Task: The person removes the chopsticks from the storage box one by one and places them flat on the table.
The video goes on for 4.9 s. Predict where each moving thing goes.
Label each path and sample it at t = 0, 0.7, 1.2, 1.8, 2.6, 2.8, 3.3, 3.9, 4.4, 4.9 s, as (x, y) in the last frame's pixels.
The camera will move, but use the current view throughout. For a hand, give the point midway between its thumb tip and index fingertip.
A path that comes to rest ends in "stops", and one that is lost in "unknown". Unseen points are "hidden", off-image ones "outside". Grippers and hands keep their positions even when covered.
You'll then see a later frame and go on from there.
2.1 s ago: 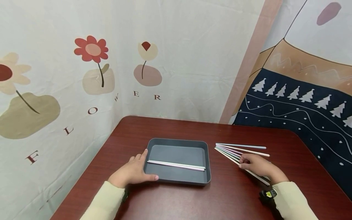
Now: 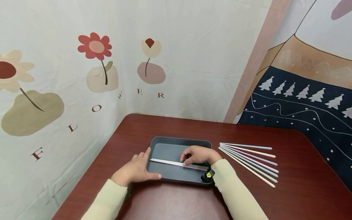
pale green chopstick: (180, 163) (182, 160) (181, 160) (182, 152) (211, 149) (224, 152) (242, 164) (245, 166) stops
right hand: (178, 165) (178, 161) (178, 161) (180, 154) (208, 151) (220, 153) (239, 161) (243, 165) (241, 167) (240, 168)

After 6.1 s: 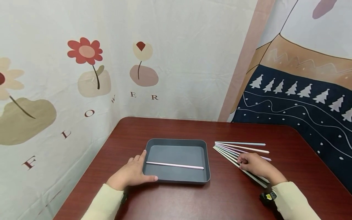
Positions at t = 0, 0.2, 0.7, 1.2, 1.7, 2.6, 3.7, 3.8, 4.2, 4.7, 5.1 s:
right hand: (235, 166) (234, 166) (233, 164) (218, 156) (196, 152) (178, 168) (172, 167) (172, 168) (172, 166) stops

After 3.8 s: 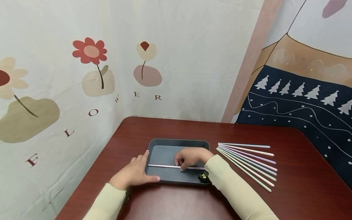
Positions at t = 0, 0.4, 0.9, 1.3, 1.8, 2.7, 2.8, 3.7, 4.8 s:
pale pink chopstick: (177, 167) (178, 165) (178, 163) (178, 162) (180, 155) (214, 153) (218, 153) (240, 166) (239, 172)
right hand: (175, 169) (174, 167) (173, 166) (173, 165) (175, 157) (209, 155) (213, 155) (234, 166) (234, 171)

